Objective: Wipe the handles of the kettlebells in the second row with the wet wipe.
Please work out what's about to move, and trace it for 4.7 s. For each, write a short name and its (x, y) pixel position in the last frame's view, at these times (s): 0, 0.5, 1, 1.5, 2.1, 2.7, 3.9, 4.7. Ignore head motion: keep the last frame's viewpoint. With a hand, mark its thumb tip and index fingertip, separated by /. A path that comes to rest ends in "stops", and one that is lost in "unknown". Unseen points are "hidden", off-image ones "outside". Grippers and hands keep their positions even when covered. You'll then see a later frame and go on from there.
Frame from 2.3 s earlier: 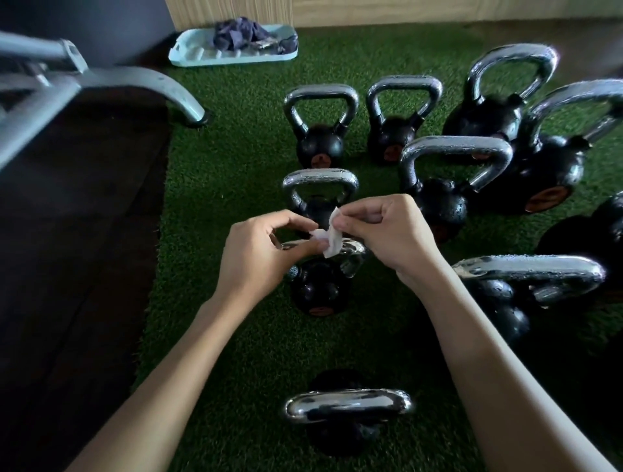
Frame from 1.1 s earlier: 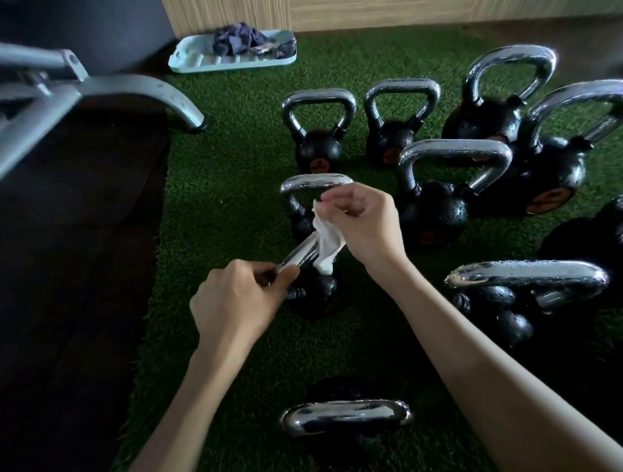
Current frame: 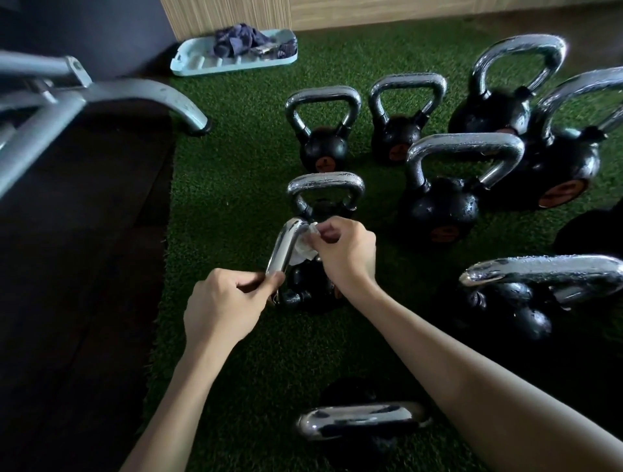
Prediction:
white wet wipe: (305, 245) (302, 250) (304, 244) (285, 234) (286, 243) (281, 307) (341, 227) (264, 238)
small black kettlebell with chrome handle: (304, 271) (298, 271) (295, 269) (295, 268) (293, 267) (288, 263) (328, 268) (322, 265)
left hand: (283, 269)/(275, 286) (278, 270)/(265, 262) (268, 270)/(264, 271) (263, 273)/(262, 267) (263, 269)/(264, 264) (262, 267)/(265, 266) (331, 248)/(318, 222) (264, 231)/(258, 223)
right hand: (309, 231)/(313, 230) (299, 248)/(310, 233) (309, 232)/(308, 226) (292, 224)/(290, 215) (284, 227)/(285, 221) (277, 294)/(278, 287) (354, 231)/(354, 227) (303, 230)/(336, 203)

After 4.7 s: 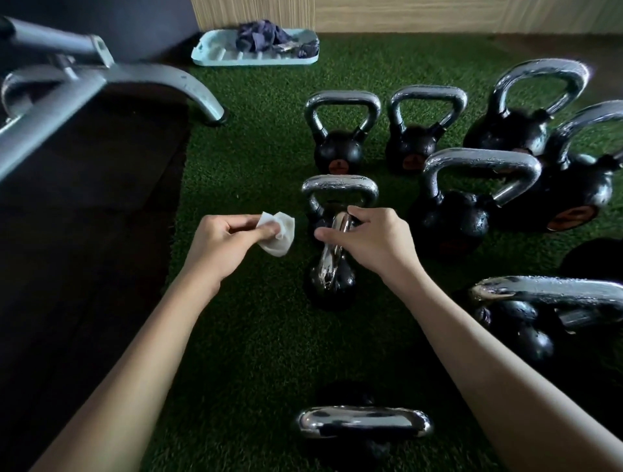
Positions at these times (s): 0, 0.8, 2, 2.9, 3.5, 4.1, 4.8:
white wet wipe: (276, 234) (357, 252) (377, 260) (387, 311) (286, 258) (340, 226) (319, 273)
small black kettlebell with chrome handle: (332, 266) (362, 280) (369, 279) (368, 274) (325, 277) (332, 275) (300, 282)
left hand: (278, 226)/(272, 218) (364, 245)/(358, 238) (387, 253)/(382, 241) (388, 312)/(397, 299) (285, 248)/(283, 238) (336, 226)/(336, 224) (274, 288)/(266, 254)
right hand: (317, 229)/(350, 206) (397, 261)/(399, 233) (405, 252)/(396, 232) (403, 252)/(391, 236) (318, 247)/(325, 240) (344, 238)/(344, 222) (324, 273)/(325, 261)

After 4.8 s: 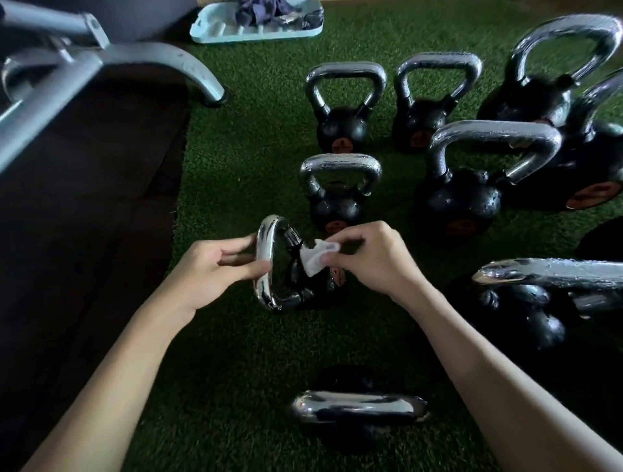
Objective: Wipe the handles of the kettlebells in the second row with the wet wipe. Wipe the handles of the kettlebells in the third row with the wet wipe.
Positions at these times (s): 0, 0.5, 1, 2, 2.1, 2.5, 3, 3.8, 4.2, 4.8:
white wet wipe: (317, 256) (282, 291) (268, 300) (268, 252) (267, 249) (282, 243) (398, 234) (400, 232) (353, 155) (341, 153)
small black kettlebell with chrome handle: (299, 266) (284, 272) (282, 276) (282, 274) (281, 275) (288, 271) (335, 271) stops
left hand: (271, 272)/(263, 237) (257, 279)/(255, 246) (255, 283)/(255, 249) (251, 276)/(250, 244) (250, 277)/(248, 246) (264, 270)/(256, 237) (351, 255)/(366, 219) (339, 255)/(347, 222) (321, 171)/(315, 151) (319, 160)/(315, 148)
right hand: (323, 256)/(324, 244) (284, 295)/(277, 294) (269, 303)/(263, 294) (263, 254)/(271, 244) (264, 247)/(272, 243) (282, 243)/(290, 244) (390, 227)/(407, 225) (394, 226)/(409, 223) (350, 147)/(353, 147) (333, 142)/(334, 144)

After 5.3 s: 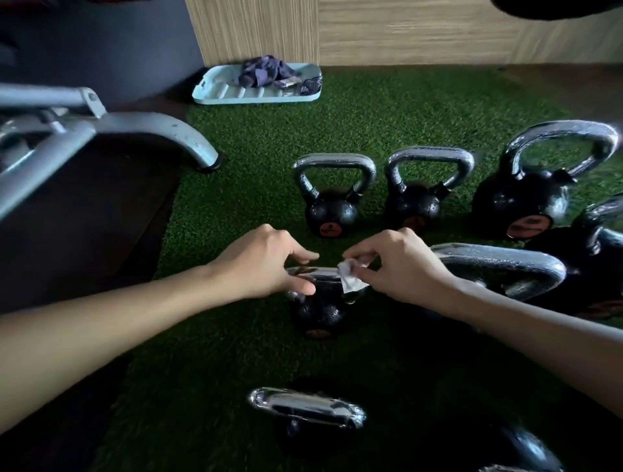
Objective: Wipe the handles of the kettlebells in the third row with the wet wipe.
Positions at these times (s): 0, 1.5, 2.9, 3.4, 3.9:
white wet wipe: (351, 275) (346, 256) (314, 274) (341, 274) (314, 283)
small black kettlebell with chrome handle: (319, 302) (315, 304) (335, 304) (341, 306) (339, 303)
left hand: (317, 290)/(318, 252) (308, 281)/(315, 258) (322, 284)/(320, 261) (349, 283)/(352, 267) (323, 292)/(319, 275)
right hand: (349, 265)/(344, 255) (348, 254)/(352, 236) (361, 298)/(360, 281) (371, 302)/(370, 281) (372, 300)/(372, 284)

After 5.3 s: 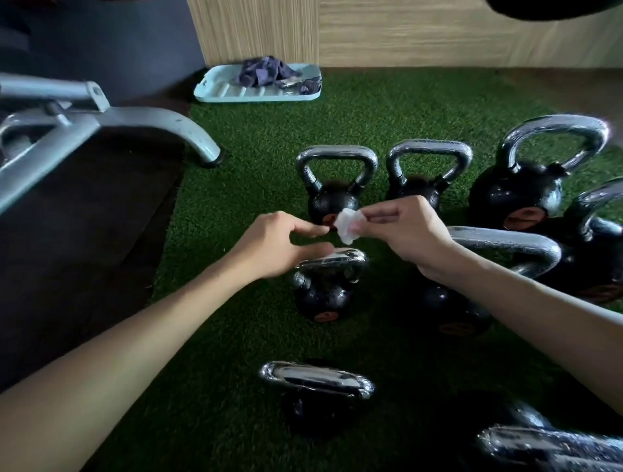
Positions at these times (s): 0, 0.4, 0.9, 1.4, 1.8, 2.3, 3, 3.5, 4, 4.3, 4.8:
white wet wipe: (349, 225) (374, 248) (328, 246) (300, 235) (282, 253) (286, 252) (288, 300) (337, 252) (366, 244) (362, 246) (347, 247)
small black kettlebell with chrome handle: (327, 285) (325, 282) (309, 274) (300, 272) (291, 273) (291, 274) (290, 267) (308, 267) (312, 281) (315, 279) (312, 283)
left hand: (337, 246)/(330, 230) (318, 253)/(303, 250) (295, 259)/(283, 261) (278, 262)/(275, 269) (273, 265)/(270, 266) (260, 285)/(268, 269) (263, 274)/(271, 258) (300, 267)/(290, 256) (290, 244)/(318, 244) (310, 250)/(282, 231) (322, 251)/(276, 230)
right hand: (348, 226)/(353, 214) (371, 248)/(380, 242) (323, 236)/(335, 247) (295, 235)/(299, 236) (282, 257)/(284, 251) (281, 257)/(286, 245) (289, 310)/(291, 298) (338, 260)/(343, 255) (362, 248)/(372, 245) (358, 251)/(367, 246) (344, 253)/(350, 245)

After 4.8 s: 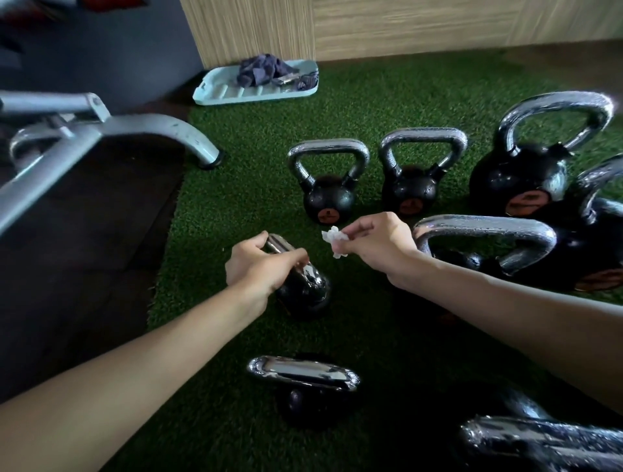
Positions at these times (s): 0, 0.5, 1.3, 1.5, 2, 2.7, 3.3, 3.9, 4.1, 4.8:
white wet wipe: (335, 240) (287, 252) (255, 246) (250, 263) (246, 262) (267, 309) (258, 296) (259, 268) (257, 259) (330, 230)
small black kettlebell with chrome handle: (300, 278) (287, 285) (271, 287) (269, 287) (270, 288) (263, 284) (270, 288) (270, 286) (269, 284) (291, 278)
left hand: (309, 245)/(265, 227) (274, 278)/(252, 243) (233, 291)/(234, 251) (228, 292)/(234, 251) (228, 294)/(235, 253) (226, 288)/(234, 247) (228, 290)/(238, 251) (235, 282)/(243, 246) (234, 282)/(242, 246) (284, 270)/(280, 230)
right hand: (331, 247)/(338, 239) (283, 255)/(292, 252) (254, 250)/(258, 244) (250, 268)/(253, 259) (247, 271)/(248, 258) (273, 314)/(263, 304) (259, 299)/(253, 294) (249, 268)/(255, 262) (255, 260)/(258, 256) (331, 224)/(335, 224)

